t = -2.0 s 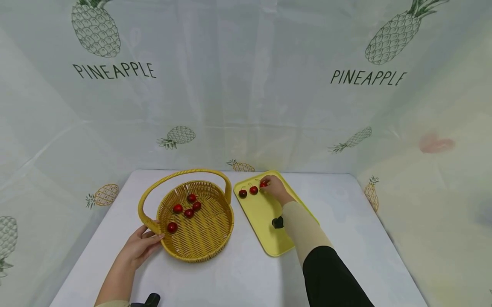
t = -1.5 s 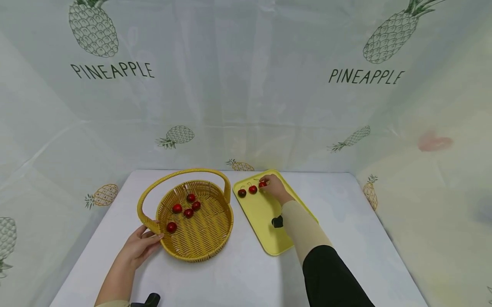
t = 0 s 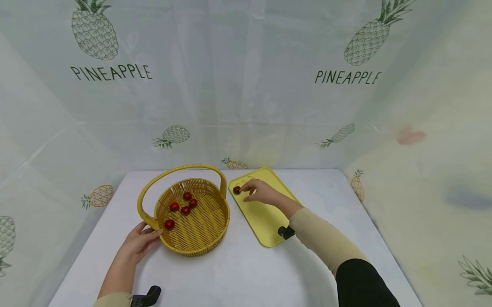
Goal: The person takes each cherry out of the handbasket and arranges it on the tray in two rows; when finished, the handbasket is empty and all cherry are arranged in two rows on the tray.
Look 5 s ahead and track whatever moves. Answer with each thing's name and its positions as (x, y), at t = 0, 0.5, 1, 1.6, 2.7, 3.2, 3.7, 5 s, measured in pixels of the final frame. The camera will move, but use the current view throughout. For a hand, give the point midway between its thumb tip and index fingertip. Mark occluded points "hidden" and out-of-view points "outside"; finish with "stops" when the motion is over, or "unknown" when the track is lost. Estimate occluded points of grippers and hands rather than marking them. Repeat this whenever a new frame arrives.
right hand: (243, 198) (227, 209) (206, 217) (183, 223) (166, 226) (166, 227) (165, 229) (175, 226)

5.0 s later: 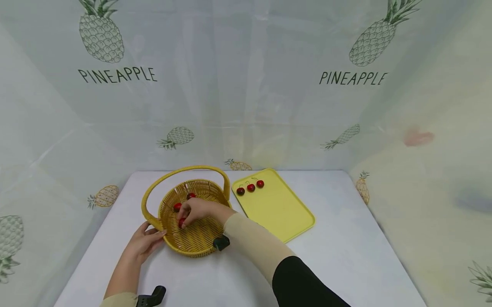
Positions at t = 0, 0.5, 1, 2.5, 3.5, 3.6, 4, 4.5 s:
red cherry: (182, 223) (192, 223) (204, 226) (248, 212) (266, 198) (267, 195) (271, 188) (272, 182)
right hand: (179, 227) (189, 228) (200, 230) (246, 216) (264, 201) (265, 199) (270, 191) (272, 185)

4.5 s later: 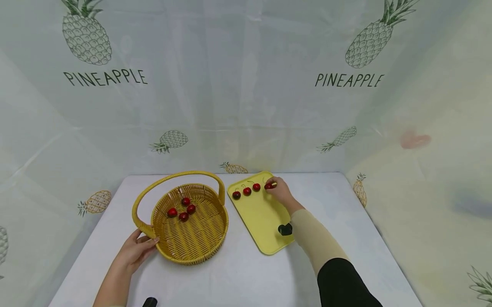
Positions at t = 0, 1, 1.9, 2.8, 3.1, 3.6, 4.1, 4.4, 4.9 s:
right hand: (268, 189) (265, 185) (264, 184) (267, 185) (266, 188) (257, 197) (241, 207) (231, 213) (210, 218)

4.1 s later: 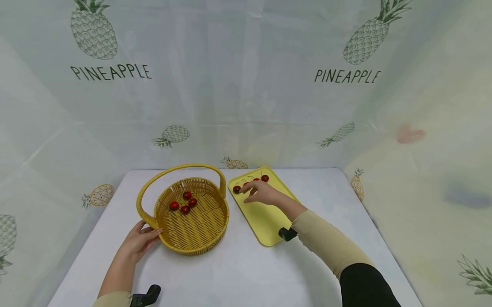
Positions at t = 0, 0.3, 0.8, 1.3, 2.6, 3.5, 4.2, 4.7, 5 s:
red cherry: (192, 202) (192, 202) (192, 202) (192, 202) (192, 203) (192, 204) (194, 209) (199, 213) (206, 213)
right hand: (242, 199) (232, 205) (211, 210) (198, 212) (189, 207) (189, 209) (194, 212) (199, 217) (206, 217)

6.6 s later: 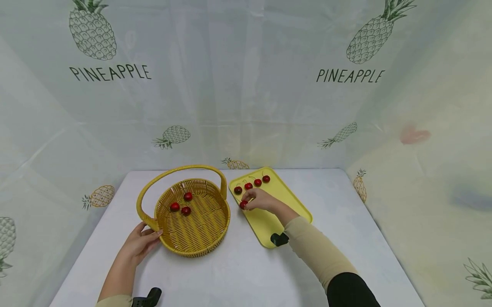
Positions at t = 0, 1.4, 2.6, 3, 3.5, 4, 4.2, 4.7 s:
right hand: (243, 207) (245, 207) (246, 208) (245, 208) (245, 203) (231, 208) (223, 212) (206, 217)

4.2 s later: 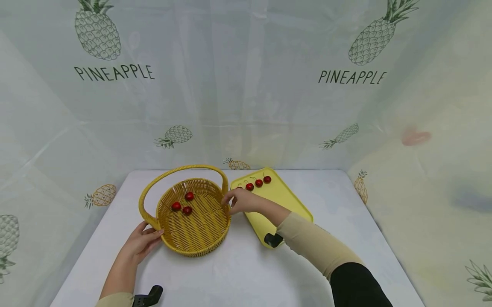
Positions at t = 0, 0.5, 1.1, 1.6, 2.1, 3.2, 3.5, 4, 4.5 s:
red cherry: (188, 211) (188, 211) (188, 211) (188, 211) (187, 210) (188, 210) (190, 210) (198, 212) (209, 213)
right hand: (225, 212) (207, 217) (193, 214) (186, 216) (183, 217) (183, 218) (186, 216) (196, 218) (206, 219)

